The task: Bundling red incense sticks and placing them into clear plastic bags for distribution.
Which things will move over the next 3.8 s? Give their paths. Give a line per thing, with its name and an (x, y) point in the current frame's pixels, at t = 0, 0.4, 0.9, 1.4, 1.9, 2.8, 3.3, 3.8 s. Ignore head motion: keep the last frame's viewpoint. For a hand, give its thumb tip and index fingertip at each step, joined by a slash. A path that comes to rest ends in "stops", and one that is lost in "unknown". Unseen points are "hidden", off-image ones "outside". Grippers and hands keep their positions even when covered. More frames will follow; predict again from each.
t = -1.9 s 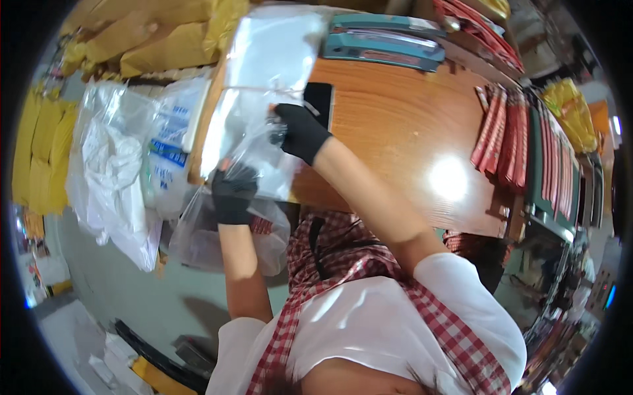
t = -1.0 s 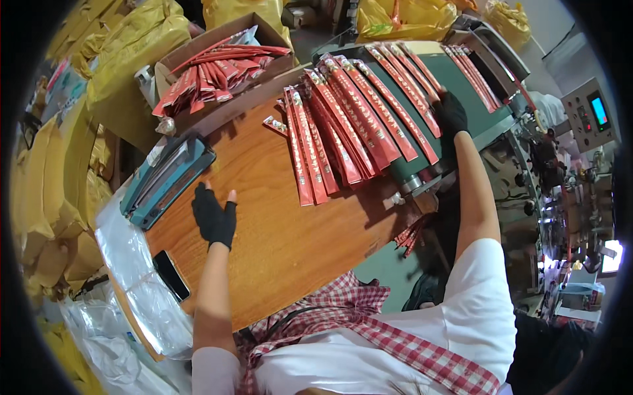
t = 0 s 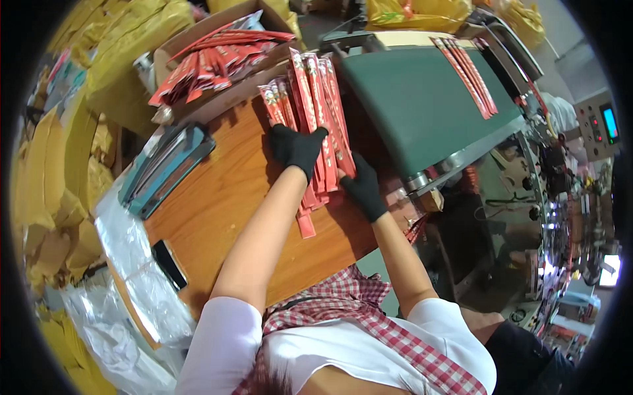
bundle of red incense packets: (312, 128) (261, 227) (235, 245) (211, 269) (219, 298) (230, 297) (247, 296) (244, 266)
small clear plastic bag: (158, 304) (158, 304) (158, 304) (158, 304) (158, 304) (165, 300) (144, 284) (179, 226)
left hand: (319, 131)/(270, 128) (247, 240)/(213, 235) (210, 238)/(203, 220) (126, 252)/(154, 227) (146, 313)/(157, 259) (155, 300)/(145, 297) (169, 271)/(162, 261) (189, 255)/(195, 257)
right hand: (337, 174)/(342, 152) (313, 227)/(317, 212) (217, 257)/(203, 228) (244, 355)/(162, 224) (150, 309)/(135, 254) (170, 282)/(163, 278) (170, 272)/(159, 265) (197, 234)/(206, 235)

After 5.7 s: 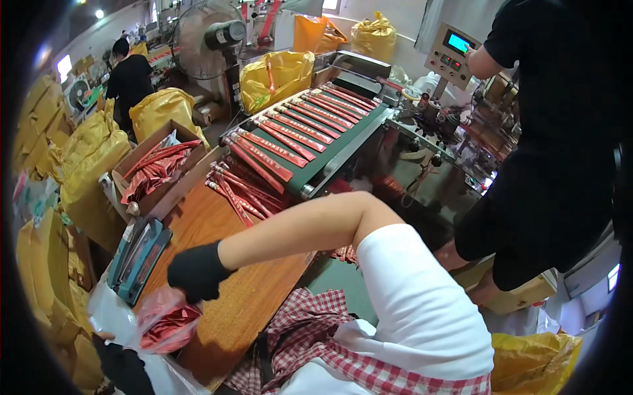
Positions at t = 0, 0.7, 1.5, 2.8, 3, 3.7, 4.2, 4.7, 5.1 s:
bundle of red incense packets: (168, 324) (171, 324) (193, 290) (198, 331) (175, 389) outside outside outside outside
small clear plastic bag: (161, 318) (162, 321) (182, 282) (191, 330) (166, 388) outside outside outside outside
small clear plastic bag: hidden hidden hidden hidden hidden hidden hidden (158, 374) (170, 387)
teal heat sealer: (139, 259) (139, 259) (125, 263) (142, 255) stops
left hand: (110, 340)/(98, 329) (136, 348)/(136, 339) (177, 283)/(172, 274) (206, 364)/(187, 353) outside outside outside outside outside
right hand: (183, 288)/(173, 279) (168, 305)/(141, 287) (114, 215)/(106, 204) (196, 320)/(192, 317) (181, 390)/(165, 376) outside outside outside (161, 371)/(163, 371)

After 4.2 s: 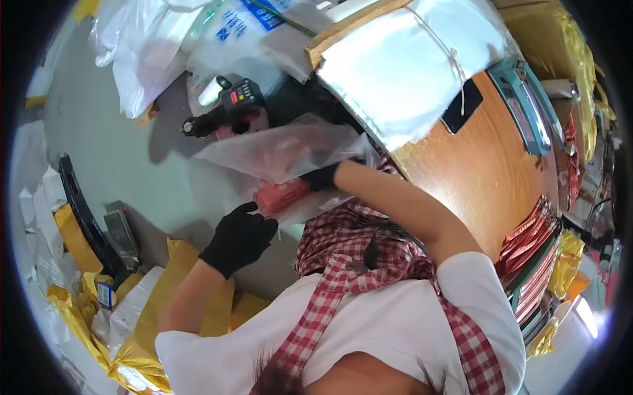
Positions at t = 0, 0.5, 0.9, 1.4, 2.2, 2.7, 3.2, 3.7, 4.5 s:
bundle of red incense packets: (282, 196) (322, 159) (322, 159) hidden hidden hidden hidden hidden hidden
small clear plastic bag: (282, 196) (322, 159) (322, 159) hidden hidden hidden hidden hidden hidden
small clear plastic bag: hidden (410, 68) (388, 81) (390, 74) (411, 76) stops
large translucent plastic bag: (277, 170) (281, 150) (331, 147) stops
left hand: (265, 239)/(263, 231) (250, 203)/(252, 192) (370, 109)/(366, 98) (331, 47)/(335, 46) (495, 167)/(506, 153) (496, 164)/(505, 150) (496, 165)/(505, 151) (494, 168)/(506, 155) (497, 169)/(510, 159)
right hand: (285, 175)/(277, 159) (338, 134)/(331, 116) (404, 68)/(398, 67) (457, 73)/(455, 75) (465, 252)/(467, 254) (466, 251)/(467, 253) (466, 251)/(468, 255) (473, 284)/(472, 287) (521, 314)/(520, 324)

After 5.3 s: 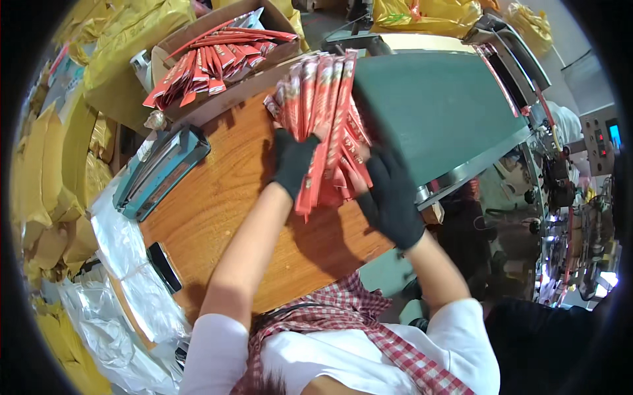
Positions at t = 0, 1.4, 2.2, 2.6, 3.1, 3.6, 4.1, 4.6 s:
bundle of red incense packets: (321, 128) (247, 229) (191, 229) (201, 246) (196, 242) (233, 280) (240, 274) (246, 269)
single red incense packet: hidden hidden hidden hidden (190, 363) (193, 347) (196, 335) (198, 324)
left hand: (319, 127)/(289, 121) (205, 214)/(206, 199) (199, 300)/(161, 243) (135, 264)/(156, 226) (132, 247)/(160, 219) (168, 258)/(189, 240) (198, 260)/(194, 246) (162, 286)/(180, 296)
right hand: (360, 176)/(365, 146) (237, 219)/(242, 186) (218, 314)/(174, 240) (217, 336)/(153, 212) (190, 324)/(128, 228) (168, 253)/(162, 237) (182, 246)/(182, 242) (183, 240)/(183, 234)

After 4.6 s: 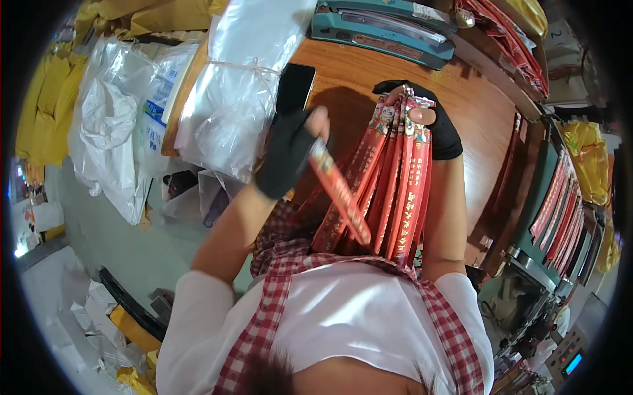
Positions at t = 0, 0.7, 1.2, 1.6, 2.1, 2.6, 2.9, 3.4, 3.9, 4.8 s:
bundle of red incense packets: (388, 178) (382, 179) (376, 183) (369, 192) (386, 203) (353, 195) (350, 172) (335, 164) (377, 141) (446, 206)
small clear plastic bag: (229, 120) (229, 120) (227, 111) (251, 111) (371, 86) (361, 93) (358, 82) (331, 79) (349, 154) (478, 179)
single red incense packet: (339, 193) (336, 173) (328, 176) (325, 192) hidden hidden hidden hidden hidden hidden
left hand: (321, 115)/(321, 142) (406, 140)/(414, 113) (248, 124)/(223, 98) (355, 81)/(352, 82) (380, 161)/(384, 145) (348, 143)/(339, 137) (357, 121)/(342, 118) (304, 118)/(306, 118) (242, 128)/(250, 121) unknown
right hand: (416, 111)/(389, 99) (416, 115)/(391, 97) (410, 122)/(386, 104) (393, 127)/(365, 103) (385, 125)/(402, 76) (377, 127)/(379, 115) (372, 125)/(382, 123) (365, 124)/(367, 123) (455, 155)/(448, 132) unknown

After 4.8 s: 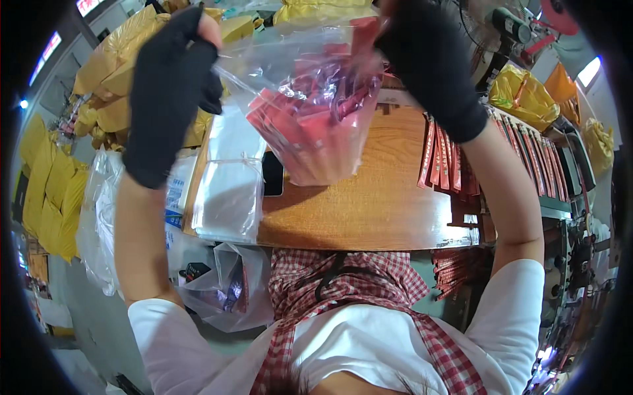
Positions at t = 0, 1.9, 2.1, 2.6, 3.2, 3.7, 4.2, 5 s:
bundle of red incense packets: (316, 123) (325, 158) (325, 159) (276, 189) (233, 304) (209, 275) (230, 288) (235, 282)
small clear plastic bag: (307, 104) (324, 153) (324, 156) (274, 183) (233, 304) (206, 274) (230, 289) (235, 282)
teal heat sealer: hidden (312, 109) (313, 108) (335, 101) stops
large translucent plastic bag: (229, 288) (229, 288) (229, 288) (229, 288) (229, 308) (236, 290) (229, 296) (223, 297)
left hand: (232, 52)/(244, 53) (305, 177)/(306, 172) (306, 184)/(307, 178) (240, 244)/(234, 229) (216, 335)/(204, 324) (245, 300)/(238, 298) (214, 325)/(216, 326) (197, 334)/(195, 333)
right hand: (381, 23)/outside (354, 91)/(361, 76) (350, 95)/(362, 79) (296, 193)/(291, 182) (249, 285)/(234, 282) (238, 269)/(223, 260) (245, 271)/(240, 268) (258, 276)/(257, 274)

